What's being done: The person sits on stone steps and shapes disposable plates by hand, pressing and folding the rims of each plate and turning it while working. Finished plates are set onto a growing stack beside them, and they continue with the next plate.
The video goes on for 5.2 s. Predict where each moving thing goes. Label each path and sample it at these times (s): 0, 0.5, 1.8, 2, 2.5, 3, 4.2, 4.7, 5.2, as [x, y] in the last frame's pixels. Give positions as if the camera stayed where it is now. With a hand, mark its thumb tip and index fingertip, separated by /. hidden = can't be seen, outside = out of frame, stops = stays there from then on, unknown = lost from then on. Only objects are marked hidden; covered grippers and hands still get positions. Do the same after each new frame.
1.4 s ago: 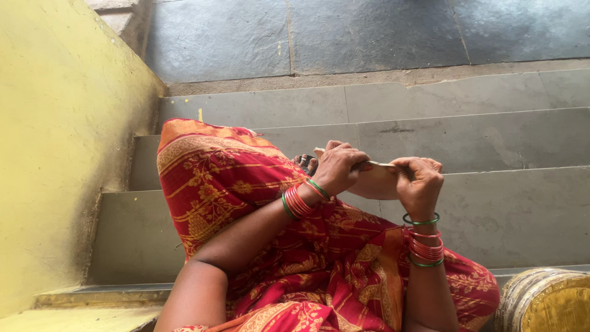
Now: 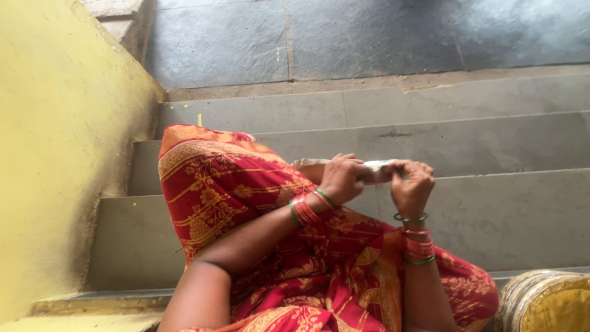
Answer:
silver foil paper plate: [364, 170] [385, 173] [338, 117] [335, 103] [332, 106] [374, 153] [380, 187] [375, 187] [368, 197]
gold foil paper plate: [367, 175] [383, 182] [344, 116] [341, 101] [338, 104] [384, 150] hidden hidden hidden
left hand: [364, 177]/[369, 177] [350, 172]/[356, 169] [317, 81]/[322, 80] [307, 58]/[316, 55] [312, 66]/[318, 62] [384, 119]/[385, 122] [397, 195]/[404, 191] [397, 199]/[404, 194] [395, 203]/[396, 193]
right hand: [394, 166]/[392, 165] [396, 164]/[391, 165] [456, 221]/[456, 153] [490, 249]/[477, 163] [401, 195]/[418, 139] [419, 177]/[429, 160] [401, 216]/[413, 185] [407, 218]/[409, 184] [390, 207]/[401, 183]

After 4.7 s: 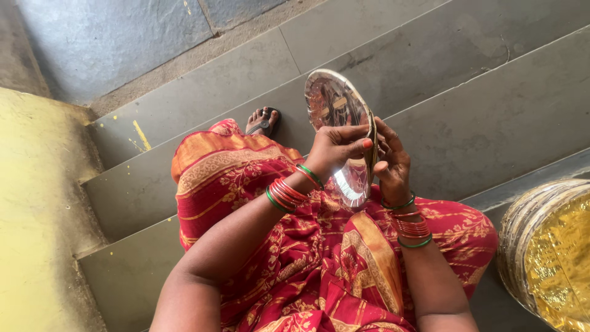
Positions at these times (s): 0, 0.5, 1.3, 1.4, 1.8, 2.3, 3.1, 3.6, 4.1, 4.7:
silver foil paper plate: [340, 136] [339, 145] [344, 139] [343, 138] [344, 127] [310, 93] [295, 82] [331, 99] [333, 111] [330, 120]
gold foil paper plate: hidden hidden hidden [369, 133] [387, 122] [442, 102] [402, 73] [353, 96] [349, 103] [342, 106]
left hand: [368, 141]/[375, 130] [370, 140]/[368, 127] [365, 130]/[369, 125] [364, 129]/[367, 125] [338, 120]/[347, 105] [252, 72]/[251, 60] [292, 72]/[291, 60] [340, 100]/[340, 87] [344, 102]/[344, 88] [339, 117]/[333, 103]
right hand: [381, 167]/[378, 119] [364, 150]/[369, 118] [377, 129]/[375, 111] [384, 127]/[381, 110] [431, 116]/[435, 101] [491, 108]/[503, 98] [447, 90]/[450, 80] [364, 114]/[371, 96] [352, 118]/[361, 97] [349, 118]/[354, 98]

